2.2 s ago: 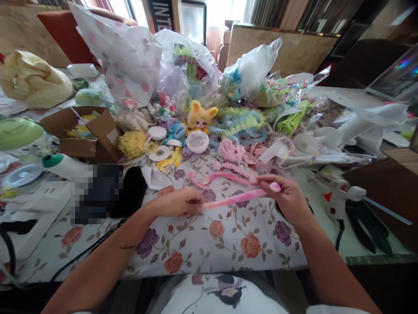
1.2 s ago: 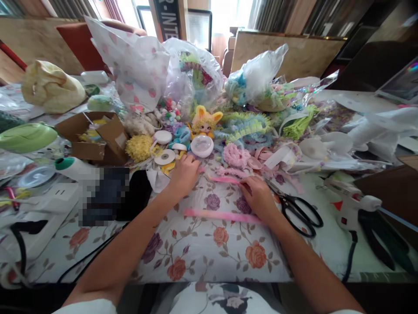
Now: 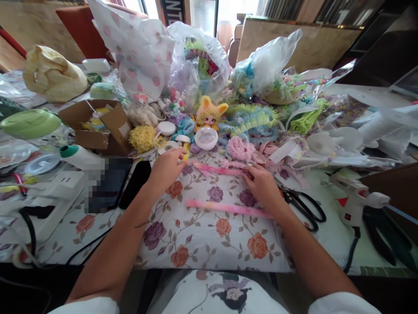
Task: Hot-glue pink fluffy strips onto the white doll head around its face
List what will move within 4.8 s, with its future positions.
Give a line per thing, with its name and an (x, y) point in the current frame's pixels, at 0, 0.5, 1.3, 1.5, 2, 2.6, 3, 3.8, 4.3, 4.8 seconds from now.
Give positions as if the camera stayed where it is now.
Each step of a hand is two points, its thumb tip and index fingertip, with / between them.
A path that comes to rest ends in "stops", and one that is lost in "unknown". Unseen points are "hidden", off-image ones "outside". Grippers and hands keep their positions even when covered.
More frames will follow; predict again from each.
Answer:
long pink fluffy strip: (229, 208) (229, 208) (227, 179) (227, 181) (259, 185) stops
shorter pink fluffy strip: (221, 171) (225, 171) (217, 167) (217, 167) (221, 164) (223, 165) (217, 182) (245, 189) (242, 180) (240, 177)
white doll head: (206, 138) (206, 138) (206, 138) (206, 138) (206, 138) (206, 138) (206, 138) (204, 122) (198, 162) (205, 169)
left hand: (189, 161)/(188, 155) (211, 165)/(213, 166) (195, 173)/(197, 178) (191, 167)/(195, 163) (217, 157)/(214, 165) (224, 166)/(224, 175) (206, 175)/(204, 180) (213, 133)/(197, 105) (186, 151)/(206, 155) (202, 172)/(206, 158)
right hand: (243, 174)/(240, 171) (250, 216)/(247, 209) (252, 181)/(249, 185) (251, 180)/(250, 182) (226, 163)/(230, 170) (225, 169)/(210, 150) (227, 189)/(231, 193) (241, 186)/(237, 185) (241, 175)/(241, 183) (239, 171)/(239, 178)

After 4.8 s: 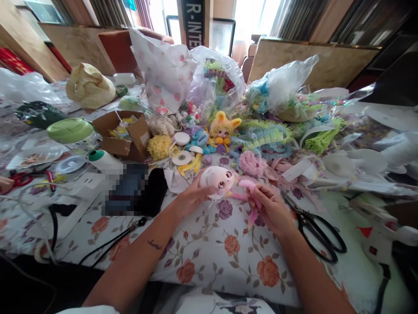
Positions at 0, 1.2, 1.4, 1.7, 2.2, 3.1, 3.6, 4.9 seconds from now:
shorter pink fluffy strip: (253, 194) (234, 195) (233, 196) (233, 197) (233, 198) (233, 204) (233, 207) (236, 199)
white doll head: (217, 182) (222, 187) (222, 187) (222, 186) (222, 187) (220, 188) stops
left hand: (215, 186)/(218, 171) (222, 192)/(218, 174) (224, 195)/(218, 175) (226, 195)/(217, 175) (229, 199)/(218, 175) (231, 201)/(215, 175) (232, 204)/(215, 175) (222, 188)/(218, 177)
right hand: (252, 188)/(251, 195) (235, 193)/(235, 196) (233, 193)/(234, 196) (234, 194)/(235, 197) (234, 195)/(234, 197) (232, 199)/(232, 200) (231, 198)/(231, 200) (234, 200)/(235, 201)

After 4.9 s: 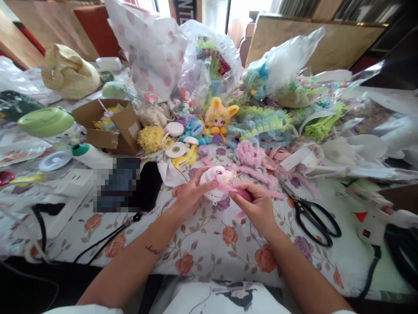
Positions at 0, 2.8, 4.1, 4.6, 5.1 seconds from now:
shorter pink fluffy strip: (234, 190) (219, 184) (234, 204) stops
white doll head: (217, 182) (214, 192) hidden (205, 172) (206, 174)
white hot glue gun: (377, 217) (377, 217) (380, 215) (326, 203) (252, 199)
left hand: (218, 180)/(215, 168) (203, 175)/(219, 181) unknown
right hand: (232, 192)/(232, 193) (232, 185)/(232, 188) (366, 216)/(365, 219) (304, 213)/(298, 210) (239, 208)/(237, 213)

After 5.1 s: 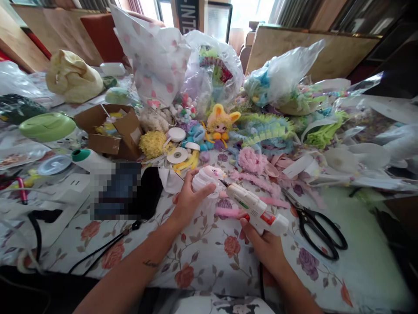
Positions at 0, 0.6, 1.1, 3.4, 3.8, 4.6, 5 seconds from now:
right hand: (243, 219)/(240, 223) (241, 219)/(242, 230) (241, 221)/(244, 236) (241, 220)/(241, 228) (242, 221)/(245, 235) (241, 220)/(244, 235) unknown

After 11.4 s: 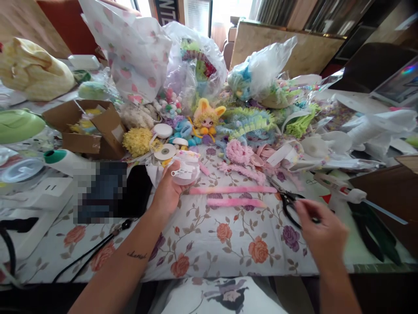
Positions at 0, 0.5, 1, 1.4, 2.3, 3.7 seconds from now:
shorter pink fluffy strip: (235, 202) (235, 202) (232, 195) (231, 190) (228, 189) (222, 188)
white doll head: (185, 168) (190, 171) (202, 183) (208, 187) (208, 187) (208, 181)
left hand: (179, 161)/(183, 159) (186, 165)/(185, 160) (204, 176)/(198, 173) (213, 185)/(200, 178) (220, 194)/(200, 176) (206, 181)/(204, 165)
right hand: (299, 207)/(299, 204) (213, 200)/(213, 207) (231, 182)/(233, 188) (228, 186)/(227, 190) (226, 189)/(224, 190) (222, 191)/(226, 189)

